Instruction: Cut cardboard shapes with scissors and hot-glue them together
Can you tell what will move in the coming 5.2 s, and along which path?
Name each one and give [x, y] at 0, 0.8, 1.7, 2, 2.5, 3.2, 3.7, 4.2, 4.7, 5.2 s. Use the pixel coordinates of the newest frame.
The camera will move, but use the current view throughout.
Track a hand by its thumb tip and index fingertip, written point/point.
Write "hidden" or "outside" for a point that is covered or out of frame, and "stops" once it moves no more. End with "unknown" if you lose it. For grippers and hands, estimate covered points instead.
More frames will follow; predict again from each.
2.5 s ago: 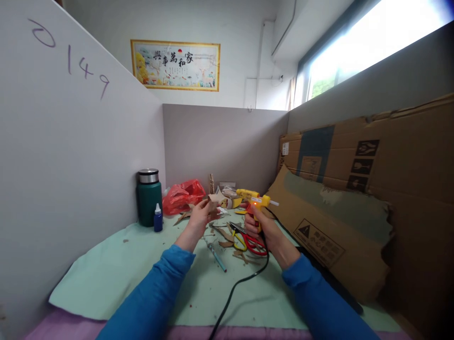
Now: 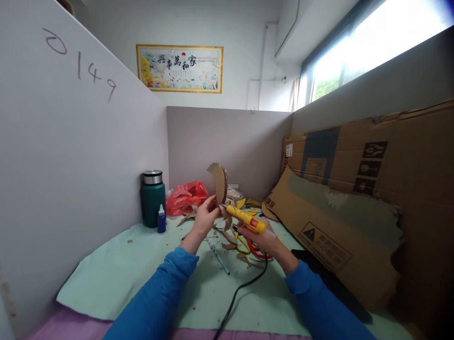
yellow hot glue gun: [246, 219] [245, 221] [248, 219] [245, 221] [250, 219] [251, 218] [252, 217] [249, 218] [247, 229] [245, 242]
cardboard crescent with side strip: [221, 190] [222, 191] [223, 192] [221, 193] [226, 196] [227, 198] [228, 198] [225, 196] [218, 193] [230, 204]
left hand: [224, 207]/[222, 195] [224, 207]/[223, 197] [225, 207]/[225, 198] [224, 207]/[223, 197] [229, 210]/[229, 200] [229, 211]/[229, 202] [230, 212]/[230, 202] [226, 209]/[227, 201] [223, 205]/[223, 200] [234, 215]/[237, 213]
right hand: [239, 229]/[239, 227] [238, 227]/[246, 231] [240, 225]/[248, 230] [238, 227]/[248, 233] [241, 223]/[249, 230] [241, 223]/[251, 230] [243, 221]/[252, 229] [240, 223]/[248, 229] [246, 234]/[252, 230] [242, 223]/[243, 229]

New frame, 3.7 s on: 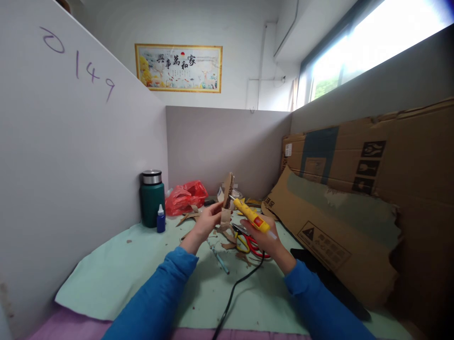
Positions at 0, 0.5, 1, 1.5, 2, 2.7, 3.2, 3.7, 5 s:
yellow hot glue gun: [252, 216] [248, 217] [247, 228] [245, 241] [243, 246] [243, 246] [243, 246] hidden hidden
cardboard crescent with side strip: [228, 197] [225, 196] [218, 193] [230, 203] [246, 212] [242, 215] [240, 217] stops
left hand: [229, 212]/[230, 202] [225, 208]/[227, 201] [223, 204]/[223, 200] [233, 214]/[236, 213] [245, 226]/[240, 230] [240, 220]/[233, 221] [241, 218]/[234, 221] [238, 216]/[233, 218] [237, 211]/[235, 219]
right hand: [243, 221]/[251, 228] [240, 223]/[248, 229] [246, 233]/[251, 230] [241, 223]/[242, 229] [247, 216]/[241, 218] [243, 219]/[237, 219] [243, 220]/[235, 221] [240, 221]/[231, 223] [240, 223]/[233, 224]

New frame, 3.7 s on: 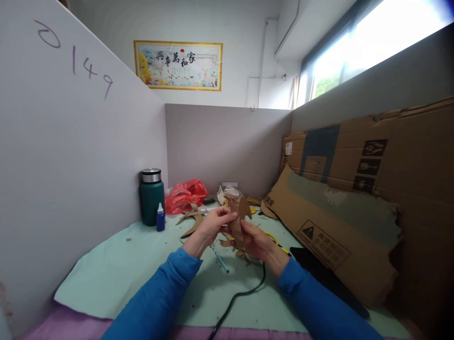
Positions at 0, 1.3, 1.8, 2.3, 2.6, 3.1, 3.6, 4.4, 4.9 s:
yellow hot glue gun: hidden hidden hidden hidden hidden hidden [243, 238] [261, 204] [266, 202]
cardboard crescent with side strip: [238, 217] [238, 219] [238, 218] [239, 218] [240, 218] [239, 221] [223, 211] [221, 201] [226, 195]
left hand: [238, 215]/[233, 217] [237, 209]/[235, 217] [238, 213]/[233, 218] [237, 211]/[236, 216] [240, 213]/[239, 217] [237, 214]/[245, 220] [224, 201]/[230, 206] [216, 195]/[228, 200] [226, 202]/[230, 207]
right hand: [240, 219]/[231, 221] [240, 222]/[233, 223] [240, 223]/[234, 223] [241, 225]/[233, 223] [243, 224]/[234, 224] [240, 226]/[234, 229] [246, 238]/[252, 236] [255, 204]/[257, 205] [260, 209]/[253, 208]

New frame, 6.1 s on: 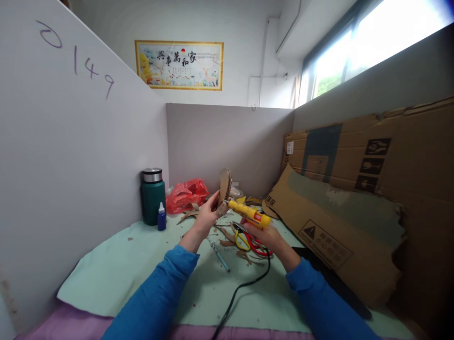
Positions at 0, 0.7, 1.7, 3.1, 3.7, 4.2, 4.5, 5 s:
yellow hot glue gun: [251, 214] [252, 215] [252, 214] [256, 211] [255, 211] [252, 211] [245, 231] [244, 237]
left hand: [229, 205]/[224, 190] [230, 204]/[225, 190] [230, 204]/[226, 190] [231, 210]/[230, 197] [231, 210]/[229, 196] [229, 207]/[224, 194] [225, 203]/[227, 204] [224, 202]/[230, 203]
right hand: [243, 224]/[242, 225] [242, 224]/[245, 229] [243, 223]/[248, 228] [246, 219]/[250, 227] [246, 219]/[251, 228] [244, 218]/[251, 224] [244, 235]/[251, 230] [244, 244]/[252, 239]

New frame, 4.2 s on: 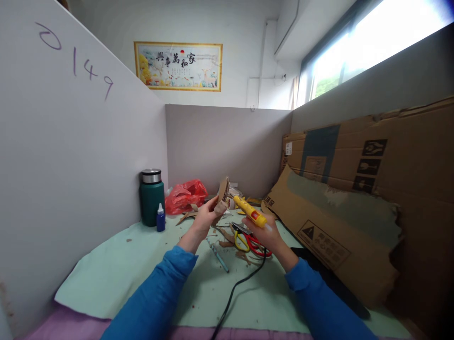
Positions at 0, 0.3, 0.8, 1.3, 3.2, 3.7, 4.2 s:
yellow hot glue gun: [250, 212] [244, 232] [243, 238] [246, 242] stops
cardboard crescent with side strip: [223, 195] [221, 196] [224, 200] [223, 199] [240, 207] [240, 208] [243, 210]
left hand: [228, 207]/[223, 194] [224, 204]/[225, 204] [223, 202]/[229, 204] [229, 205]/[226, 213] [240, 214]/[241, 211] [238, 215]/[239, 215] [239, 215]/[238, 224]
right hand: [243, 219]/[250, 224] [243, 236]/[250, 231] [243, 244]/[251, 240] [239, 220]/[242, 222] [248, 211]/[249, 215] [247, 213]/[248, 215] [250, 210]/[250, 213]

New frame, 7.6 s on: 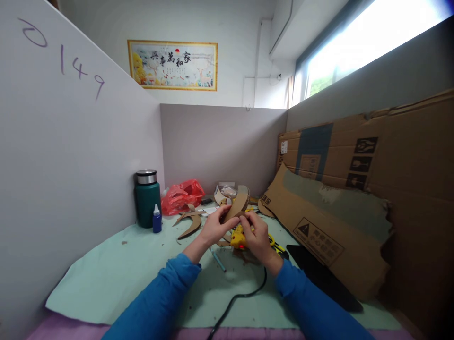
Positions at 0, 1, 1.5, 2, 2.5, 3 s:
cardboard crescent with side strip: [238, 205] [239, 203] [239, 205] [227, 207] [218, 204] [212, 200]
left hand: [238, 219]/[234, 206] [238, 220]/[232, 201] [237, 221]/[233, 203] [227, 206]/[234, 207] [214, 198]/[224, 200] [206, 194]/[217, 194]
right hand: [242, 218]/[242, 224] [243, 217]/[243, 220] [244, 215]/[245, 218] [241, 217]/[239, 222] [223, 235]/[230, 233] [222, 240]/[227, 247]

